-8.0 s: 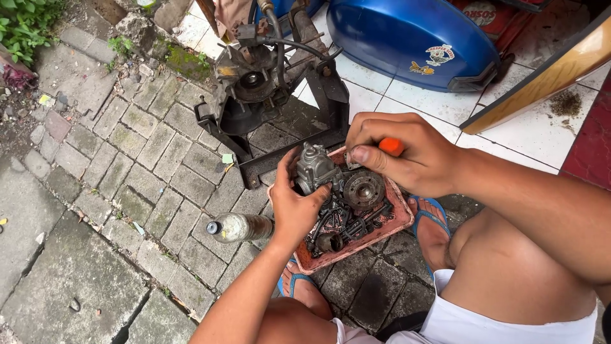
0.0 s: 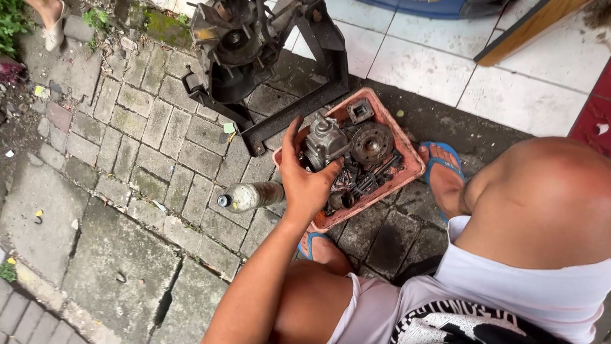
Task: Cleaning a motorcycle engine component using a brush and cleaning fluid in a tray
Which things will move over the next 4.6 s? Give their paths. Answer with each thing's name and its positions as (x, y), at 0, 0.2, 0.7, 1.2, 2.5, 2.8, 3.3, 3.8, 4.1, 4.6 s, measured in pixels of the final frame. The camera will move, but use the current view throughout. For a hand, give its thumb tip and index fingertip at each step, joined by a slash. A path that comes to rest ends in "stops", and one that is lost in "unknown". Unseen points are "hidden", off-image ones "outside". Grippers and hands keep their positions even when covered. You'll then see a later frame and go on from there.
orange-handled paintbrush: hidden hidden hidden outside (366, 113) (368, 116) (374, 105) (377, 109) (375, 111) (364, 130)
left hand: (341, 160)/(295, 118) (342, 161)/(298, 117) (338, 163)/(292, 119) (331, 160)/(290, 117) (333, 156)/(295, 111) (335, 149)/(299, 108) (331, 156)/(293, 111) (328, 163)/(296, 118) stops
right hand: (463, 343)/outside (459, 323)/(458, 330) (476, 288)/(476, 301) (460, 212)/(461, 232) (351, 126)/(344, 122) (355, 125)/(346, 120) (355, 114)/(355, 121) (360, 117)/(355, 120) (354, 123)/(352, 125) (349, 132)/(347, 136)

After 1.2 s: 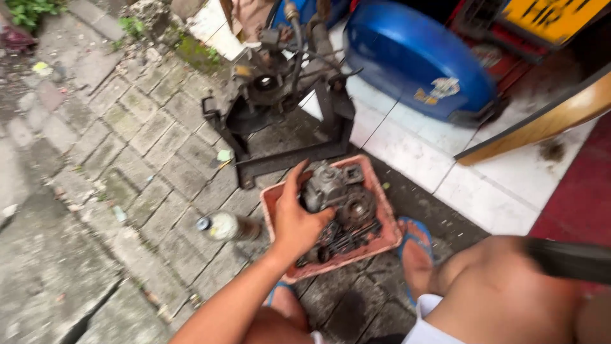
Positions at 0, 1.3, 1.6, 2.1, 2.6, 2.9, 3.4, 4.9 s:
orange-handled paintbrush: (582, 262) (383, 175) (381, 179) (391, 170) (391, 175) (391, 176) (378, 189) (380, 198)
left hand: (332, 210)/(305, 162) (335, 207)/(310, 159) (338, 202)/(312, 157) (331, 207)/(306, 158) (329, 213)/(309, 165) (331, 209)/(312, 166) (331, 211)/(315, 172) (333, 212)/(319, 172)
right hand: (444, 286)/(442, 306) (368, 183)/(362, 178) (369, 183)/(361, 177) (374, 174)/(371, 180) (376, 178)/(369, 179) (371, 181)/(368, 182) (364, 188)/(361, 190) (364, 197)/(366, 199)

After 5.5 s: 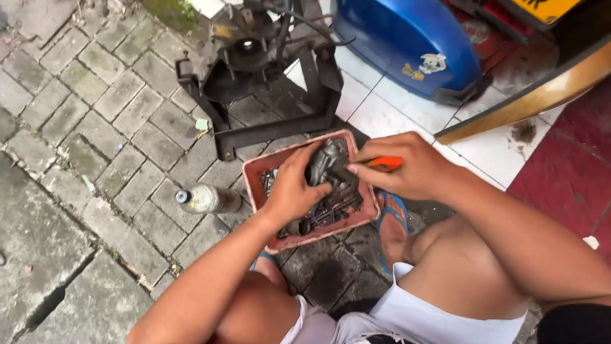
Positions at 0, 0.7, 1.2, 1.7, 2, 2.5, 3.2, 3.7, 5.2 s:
orange-handled paintbrush: (368, 164) (385, 154) (384, 151) (397, 152) (395, 152) (386, 151) (394, 149) (396, 147) (399, 147)
grey metal engine cover: (327, 163) (330, 167) (327, 169) (336, 167) (338, 169) (331, 167) (331, 168) (334, 166) (328, 166)
right hand: (354, 172)/(352, 169) (367, 153)/(368, 154) (365, 147)/(366, 155) (374, 147)/(375, 154) (378, 149)/(376, 153) (371, 153)/(371, 155) (379, 149)/(373, 152) (379, 149)/(372, 151) (385, 143)/(381, 145)

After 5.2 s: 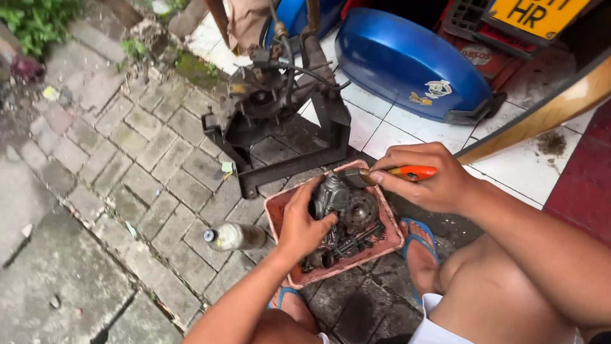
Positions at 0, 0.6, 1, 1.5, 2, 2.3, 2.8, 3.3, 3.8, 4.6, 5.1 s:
orange-handled paintbrush: (390, 174) (379, 180) (384, 179) (381, 176) (382, 174) (378, 179) (383, 187) (384, 183) (371, 189) (376, 176) (362, 184)
right hand: (376, 172)/(373, 174) (361, 184)/(362, 179) (365, 184)/(365, 178) (366, 178)/(363, 175) (368, 176)/(366, 174) (361, 177)/(362, 178) (368, 184)/(374, 185) (365, 182)/(369, 185) (356, 193)/(355, 190) (358, 180)/(362, 178) (348, 187)/(354, 188)

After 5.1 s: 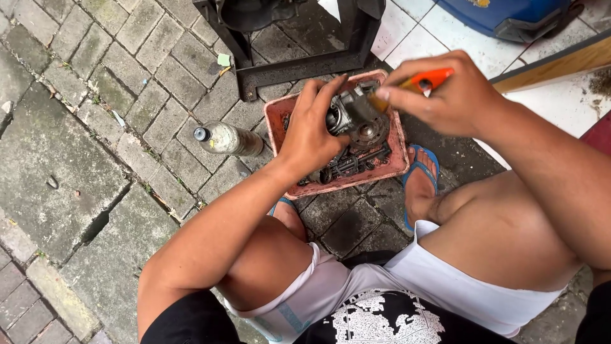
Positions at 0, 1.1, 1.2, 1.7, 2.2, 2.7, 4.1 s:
orange-handled paintbrush: (401, 89) (402, 83) (397, 82) (403, 83) (410, 75) (394, 82) (405, 78)
left hand: (351, 136)/(341, 76) (340, 137)/(343, 76) (343, 135)/(345, 77) (342, 138)/(345, 73) (348, 138)/(349, 77) (339, 139)/(340, 64) (343, 138)/(346, 89)
right hand: (382, 90)/(388, 93) (381, 81)/(387, 83) (381, 81)/(387, 83) (384, 81)/(390, 82) (393, 74)/(394, 76) (385, 77)/(386, 81) (384, 80)/(387, 80)

